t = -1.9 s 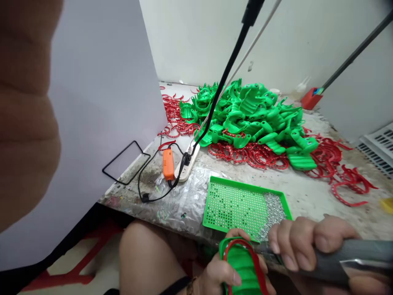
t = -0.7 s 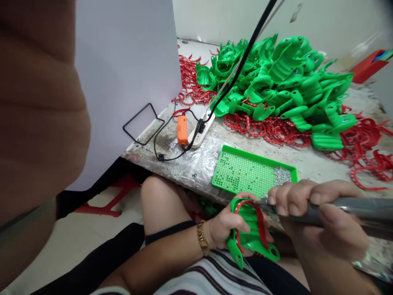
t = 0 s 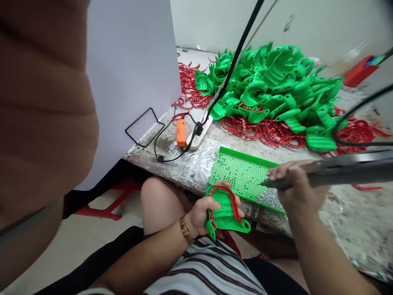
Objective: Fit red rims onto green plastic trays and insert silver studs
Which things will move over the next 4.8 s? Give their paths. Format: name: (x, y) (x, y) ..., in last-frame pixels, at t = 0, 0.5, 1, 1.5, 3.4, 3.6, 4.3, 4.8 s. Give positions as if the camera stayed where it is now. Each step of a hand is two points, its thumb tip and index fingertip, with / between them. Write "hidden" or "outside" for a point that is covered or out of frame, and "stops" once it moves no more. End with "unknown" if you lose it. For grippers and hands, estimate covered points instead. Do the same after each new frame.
gray electric screwdriver: (332, 172) (304, 169) (307, 167) (339, 224) (304, 174) (299, 173) (375, 255) hidden
green plastic tray with red rim: (225, 211) (227, 206) (229, 207) (236, 208) (227, 198) (225, 198) (236, 205) (237, 206)
left hand: (219, 206)/(234, 184) (219, 202)/(236, 182) (222, 203)/(236, 181) (232, 204)/(242, 180) (225, 198)/(232, 174) (223, 197)/(230, 174) (233, 206)/(244, 179) (236, 211)/(249, 185)
right hand: (293, 167)/(294, 171) (264, 168)/(267, 170) (265, 167)/(268, 172) (345, 230)/(319, 216) (262, 174)/(262, 179) (259, 173)/(261, 178) unknown

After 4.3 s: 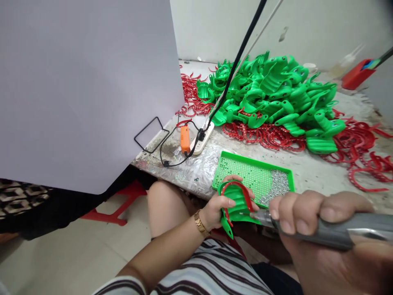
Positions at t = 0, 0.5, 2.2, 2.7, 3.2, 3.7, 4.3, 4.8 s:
gray electric screwdriver: (332, 229) (312, 234) hidden hidden (386, 190) (334, 109) stops
green plastic tray: (254, 120) (254, 120) (254, 120) (258, 117) (248, 140) (274, 199) (255, 217) (263, 242)
red curved rim: hidden hidden hidden hidden hidden outside (379, 181) (281, 232)
left hand: (233, 205)/(244, 181) (236, 209)/(249, 186) (247, 235)/(238, 234) (259, 124)/(262, 114) (242, 116)/(238, 125) (264, 176)/(266, 162) (242, 181)/(271, 192) (250, 195)/(285, 224)
right hand: outside/(330, 223) (366, 287)/(307, 238) unknown

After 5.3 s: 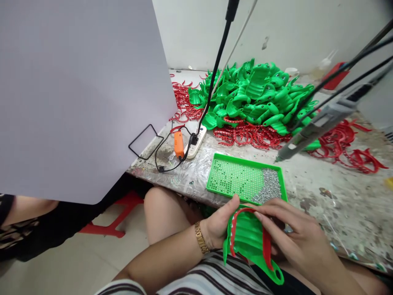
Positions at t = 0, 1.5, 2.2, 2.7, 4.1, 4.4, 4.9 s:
gray electric screwdriver: (314, 129) (314, 129) (314, 129) (314, 129) (274, 158) stops
green plastic tray: (249, 238) (244, 233) (244, 231) (242, 224) (230, 210) stops
red curved rim: (249, 215) (245, 211) (244, 209) (242, 203) (225, 189) stops
left hand: (235, 195)/(270, 218) (235, 196)/(263, 211) (232, 202)/(261, 213) (235, 218)/(257, 205) (225, 203)/(239, 191) stops
right hand: (260, 215)/(250, 210) (256, 210)/(248, 207) (253, 208)/(247, 206) (273, 191)/(282, 192) (248, 163)/(252, 168) stops

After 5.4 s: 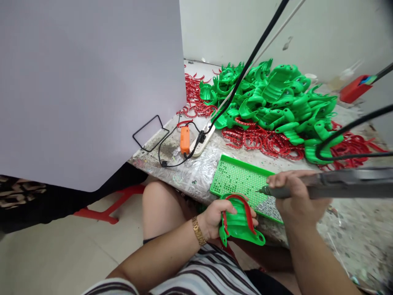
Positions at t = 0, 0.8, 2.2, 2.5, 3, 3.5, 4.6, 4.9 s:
gray electric screwdriver: (332, 185) (321, 231) (303, 207) (300, 177) (294, 179) (301, 185) (293, 230) (292, 219)
green plastic tray: (238, 221) (242, 230) (227, 227) (228, 234) (225, 221) (225, 217) (230, 222) (230, 217)
red curved rim: (238, 200) (242, 208) (227, 207) (229, 211) (226, 201) (224, 197) (229, 199) (229, 196)
left hand: (234, 213)/(252, 200) (238, 225)/(261, 217) (227, 222)/(238, 213) (225, 227)/(242, 216) (221, 215)/(237, 205) (222, 210)/(236, 199) (229, 214)/(240, 209) (228, 211)/(236, 198)
right hand: (289, 177)/(289, 181) (305, 220)/(297, 208) (331, 215)/(306, 203) (268, 176)/(271, 179) (260, 179)/(264, 183) (270, 180)/(274, 183) (285, 224)/(282, 222) (337, 247)/(300, 223)

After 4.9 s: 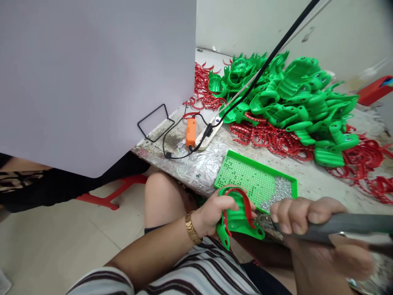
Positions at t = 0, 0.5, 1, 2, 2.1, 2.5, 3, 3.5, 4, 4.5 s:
gray electric screwdriver: (335, 228) (325, 190) (319, 189) hidden hidden hidden hidden hidden (391, 271) outside
green plastic tray: (237, 215) (227, 209) (227, 205) (238, 212) (238, 212) (238, 215) (240, 215) (239, 216) (205, 231) hidden
red curved rim: (238, 193) (227, 190) (227, 187) (239, 191) (240, 191) (242, 194) (243, 194) (243, 194) (209, 233) hidden
left hand: (236, 209)/(244, 195) (228, 204)/(236, 190) (227, 200)/(237, 188) (241, 206)/(247, 193) (242, 206)/(248, 193) (244, 212)/(252, 190) (246, 212)/(254, 190) (244, 208)/(257, 207) (209, 208)/(211, 219) (253, 258)/(252, 249)
right hand: (374, 260)/(323, 229) (277, 186)/(280, 187) (272, 183)/(275, 189) outside/(346, 264) outside/(346, 264) unknown

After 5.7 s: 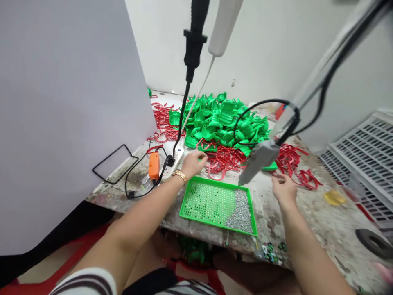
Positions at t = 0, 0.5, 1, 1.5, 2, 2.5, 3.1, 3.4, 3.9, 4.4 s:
green plastic tray: hidden (196, 160) outside outside (195, 284) (200, 258) (203, 266) (204, 264) (206, 263) (205, 266)
red curved rim: (279, 177) (276, 191) (278, 200) (300, 200) (264, 209) (272, 203) (203, 236) (202, 236) (204, 237) (203, 240)
left hand: (206, 158)/(208, 158) (191, 164)/(194, 161) outside/(231, 273) outside outside/(218, 231) (191, 225)/(215, 224) (188, 225)/(217, 229) (189, 225)/(216, 227) (189, 229)/(217, 228) (185, 236)/(217, 231)
right hand: (271, 174)/(275, 175) (272, 193)/(273, 190) (292, 204)/(297, 200) (311, 208)/(314, 204) (274, 220)/(269, 205) (272, 207)/(276, 210) (212, 237)/(219, 248) (212, 237)/(219, 248) (215, 239)/(222, 250) (214, 241)/(222, 253)

